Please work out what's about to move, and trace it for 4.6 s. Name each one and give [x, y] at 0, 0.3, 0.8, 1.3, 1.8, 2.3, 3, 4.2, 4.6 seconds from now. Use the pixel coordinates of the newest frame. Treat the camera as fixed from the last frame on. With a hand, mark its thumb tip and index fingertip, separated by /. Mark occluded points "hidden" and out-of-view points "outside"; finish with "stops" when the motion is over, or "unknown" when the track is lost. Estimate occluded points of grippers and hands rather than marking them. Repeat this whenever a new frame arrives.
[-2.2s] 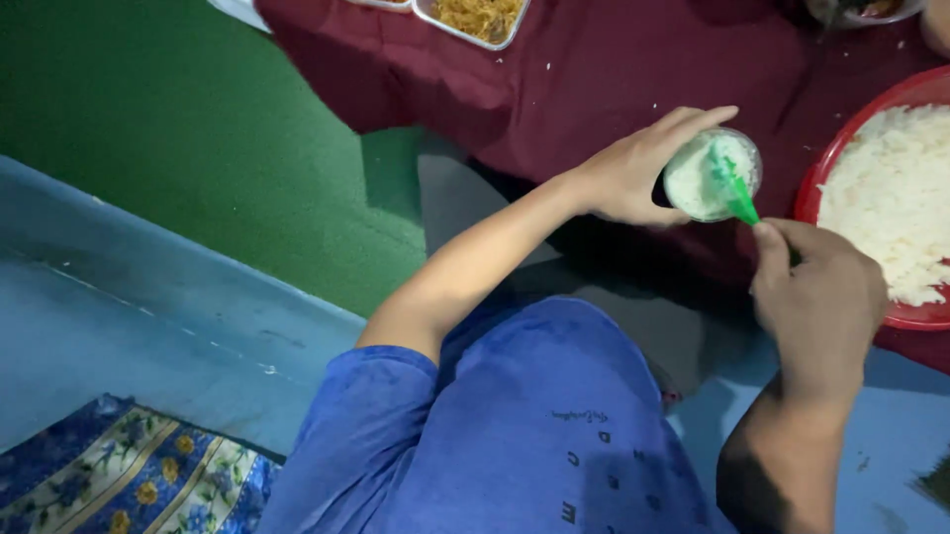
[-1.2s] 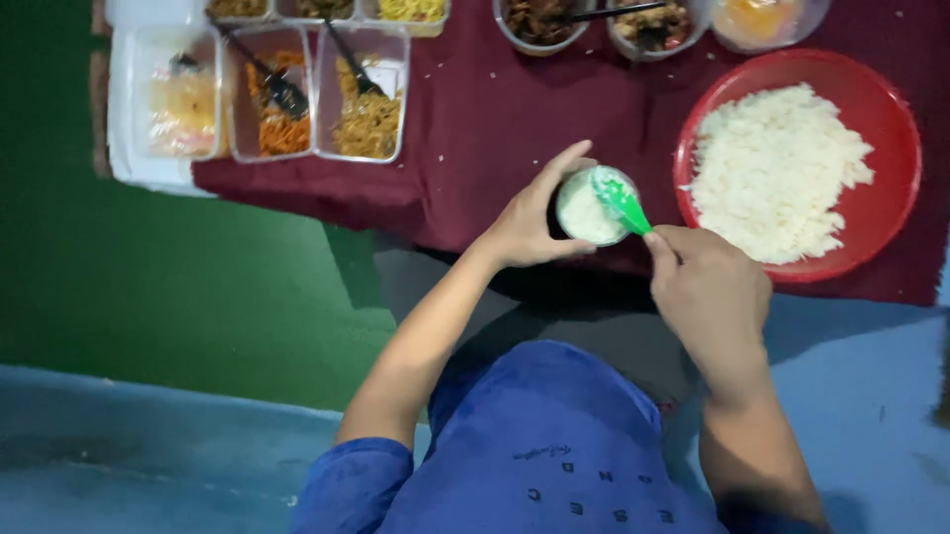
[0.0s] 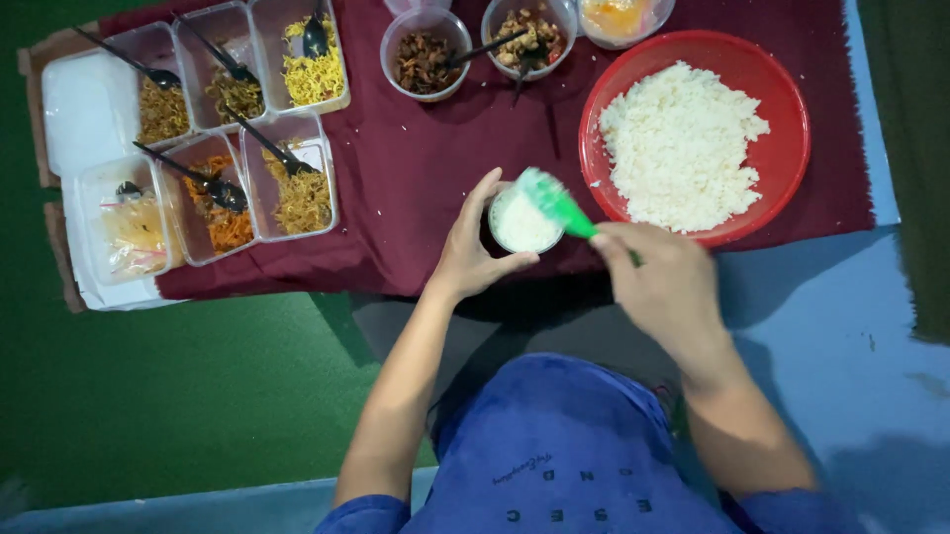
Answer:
green plastic rice spoon: [566, 211] [619, 198] [630, 202] [642, 201] [563, 226] [550, 217] [541, 219] [557, 207] [555, 216]
right hand: [603, 238]/[593, 230] [649, 222]/[647, 223] [664, 225]/[655, 229] [679, 228]/[670, 232] [591, 246]/[587, 242] [572, 230]/[568, 233] [572, 227]/[565, 231] [583, 223]/[581, 233] [582, 231]/[584, 242]

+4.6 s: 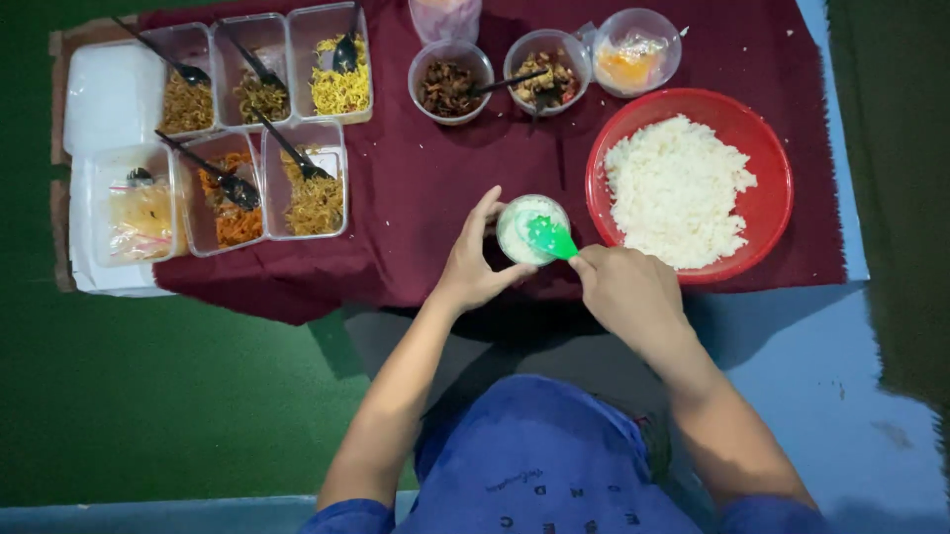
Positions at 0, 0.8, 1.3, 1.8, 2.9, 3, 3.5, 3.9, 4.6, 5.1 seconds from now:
right hand: [581, 258]/[581, 269] [584, 240]/[589, 262] [583, 243]/[591, 265] [589, 256]/[593, 274] [579, 251]/[585, 263] [577, 237]/[583, 250] [570, 244]/[576, 256] [583, 254]/[585, 258] [565, 249]/[571, 247] [563, 250]/[574, 256]

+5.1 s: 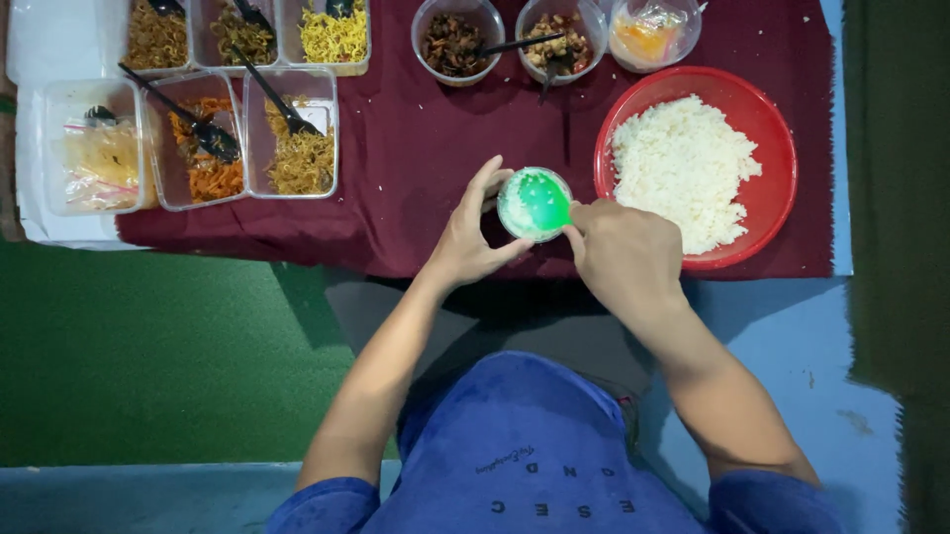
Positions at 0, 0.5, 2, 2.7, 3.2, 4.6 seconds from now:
green plastic rice spoon: [552, 208] [557, 197] [560, 203] [554, 222] [718, 189] [650, 203]
right hand: [570, 225]/[580, 232] [575, 220]/[578, 212] [587, 211]/[592, 224] [584, 237]/[588, 234] [734, 224]/[741, 208] [664, 229]/[662, 218]

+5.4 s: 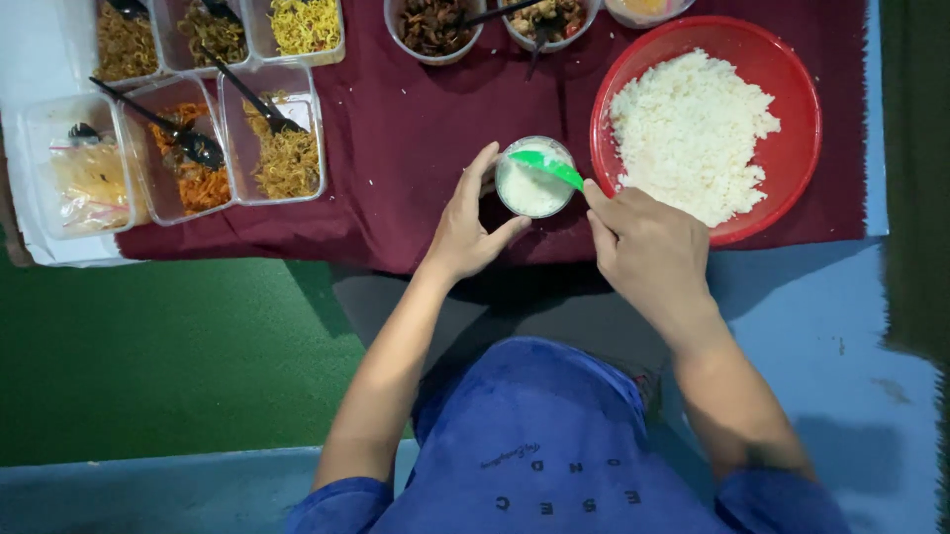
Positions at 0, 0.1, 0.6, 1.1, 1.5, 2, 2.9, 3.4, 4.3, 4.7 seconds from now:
green plastic rice spoon: [558, 171] [553, 174] [554, 179] [600, 164] [616, 172] [592, 193] [576, 198] [549, 206] [548, 210] [555, 193]
clear plastic cup of rice: [534, 178] [534, 179] [534, 178] [533, 178] [539, 176] [533, 186] [517, 206] [519, 200] stops
left hand: [529, 221]/[492, 144] [529, 222]/[492, 145] [528, 221]/[493, 146] [545, 233]/[494, 138] [564, 210]/[515, 124] [545, 225]/[518, 119] [525, 254]/[494, 138] [516, 244]/[490, 136] [530, 240]/[486, 138] [519, 232]/[490, 135]
right hand: [590, 211]/[581, 194] [589, 211]/[579, 205] [592, 213]/[583, 210] [628, 200]/[623, 174] [644, 200]/[644, 182] [614, 214]/[618, 200] [605, 213]/[607, 215] [580, 217]/[582, 214] [581, 213]/[581, 220] [597, 198]/[591, 206]

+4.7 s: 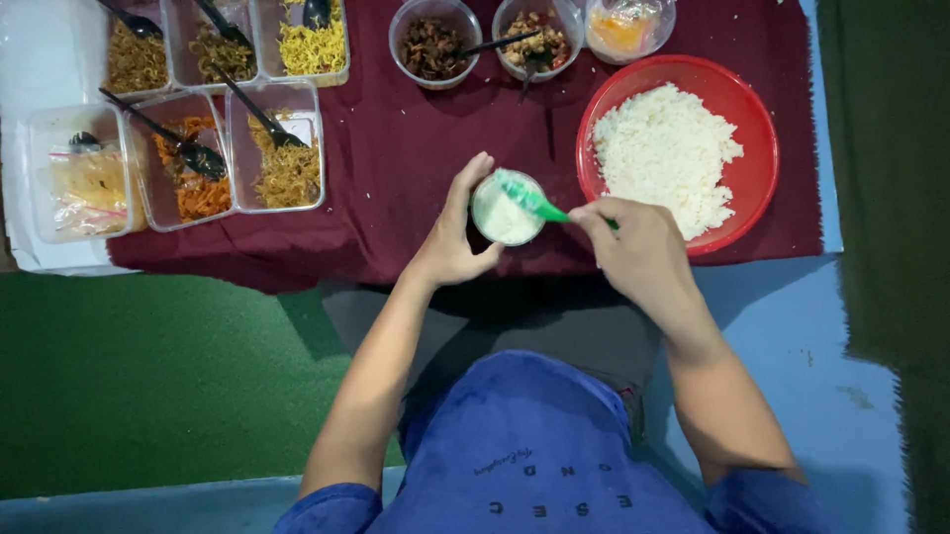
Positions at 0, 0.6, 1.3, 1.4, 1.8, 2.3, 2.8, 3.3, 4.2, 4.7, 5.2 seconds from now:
green plastic rice spoon: [542, 206] [534, 228] [543, 225] [543, 228] [538, 232] [537, 226] [542, 230] [539, 222] [547, 217] stops
clear plastic cup of rice: [508, 208] [507, 211] [509, 209] [508, 213] [511, 219] [514, 221] [516, 225] [517, 226] [519, 220] stops
left hand: [508, 244]/[483, 152] [512, 252]/[478, 152] [515, 250]/[478, 152] [515, 259]/[485, 156] [515, 268]/[486, 157] [513, 264]/[479, 153] [514, 268]/[486, 157] [513, 270]/[490, 158] [502, 256]/[485, 155] [515, 263]/[495, 161] [525, 261]/[496, 159]
right hand: [580, 211]/[576, 219] [565, 229]/[563, 241] [569, 231]/[567, 235] [572, 232]/[569, 238] [566, 234]/[570, 243] [566, 232]/[567, 243] [573, 230]/[573, 238] [567, 226]/[568, 235] [575, 227]/[573, 230] [576, 240]/[572, 235] [572, 233]/[576, 238]

